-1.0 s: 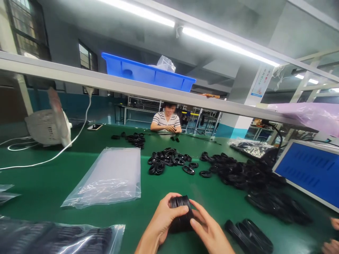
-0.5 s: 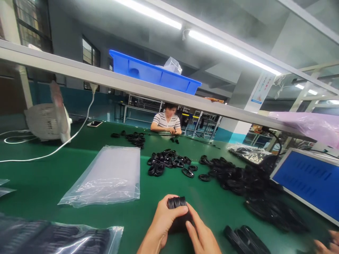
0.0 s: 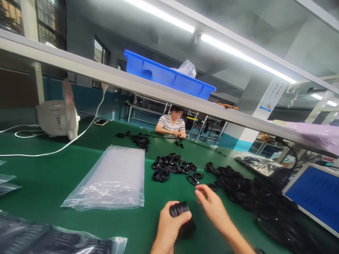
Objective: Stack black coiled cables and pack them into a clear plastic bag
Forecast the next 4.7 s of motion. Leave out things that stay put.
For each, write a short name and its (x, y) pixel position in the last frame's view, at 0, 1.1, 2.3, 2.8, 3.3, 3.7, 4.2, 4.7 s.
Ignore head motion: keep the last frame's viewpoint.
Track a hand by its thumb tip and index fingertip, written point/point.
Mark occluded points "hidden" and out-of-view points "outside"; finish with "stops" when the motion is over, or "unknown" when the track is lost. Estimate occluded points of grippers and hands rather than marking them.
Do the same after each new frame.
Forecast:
stack of black coiled cables: (182, 219) hidden outside outside outside outside outside outside
right hand: (196, 191)/(194, 190) (168, 159)/(168, 163) outside outside outside outside/(209, 251) outside outside

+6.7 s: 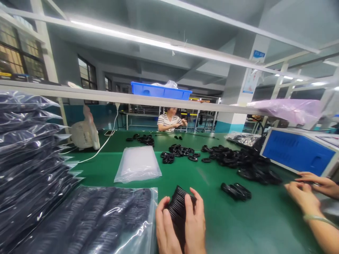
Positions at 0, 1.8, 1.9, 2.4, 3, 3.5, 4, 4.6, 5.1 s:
stack of black coiled cables: (180, 210) (178, 234) (178, 234) (176, 236) (174, 240) (173, 241) (174, 242) (177, 241) (174, 236)
left hand: (165, 212)/(166, 201) (174, 244)/(170, 222) (174, 243)/(170, 222) (171, 243)/(172, 225) (169, 245)/(170, 226) (168, 245)/(167, 227) (171, 250)/(165, 225) (170, 249)/(167, 227) (165, 241)/(162, 222)
right hand: (276, 171)/(264, 176) (187, 220)/(190, 204) (187, 221)/(190, 205) (185, 216)/(188, 209) (190, 219)/(188, 215) (190, 224)/(183, 216) (190, 225)/(187, 219) (288, 186)/(269, 177) (295, 171)/(285, 167)

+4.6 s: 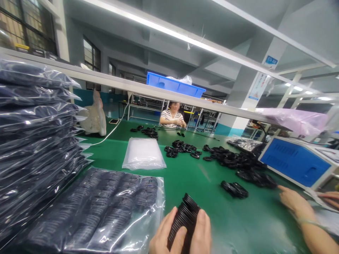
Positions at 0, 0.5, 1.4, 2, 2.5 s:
stack of black coiled cables: (185, 222) (181, 219) (176, 222) (174, 221) (172, 223)
left hand: (179, 228)/(176, 210) (176, 221)/(172, 205) (170, 214)/(169, 207) (167, 216)/(166, 207) (165, 217)/(165, 207)
right hand: (293, 186)/(275, 177) (300, 174)/(290, 170) (194, 204)/(193, 194) (189, 207)/(189, 198) (187, 208)/(188, 199)

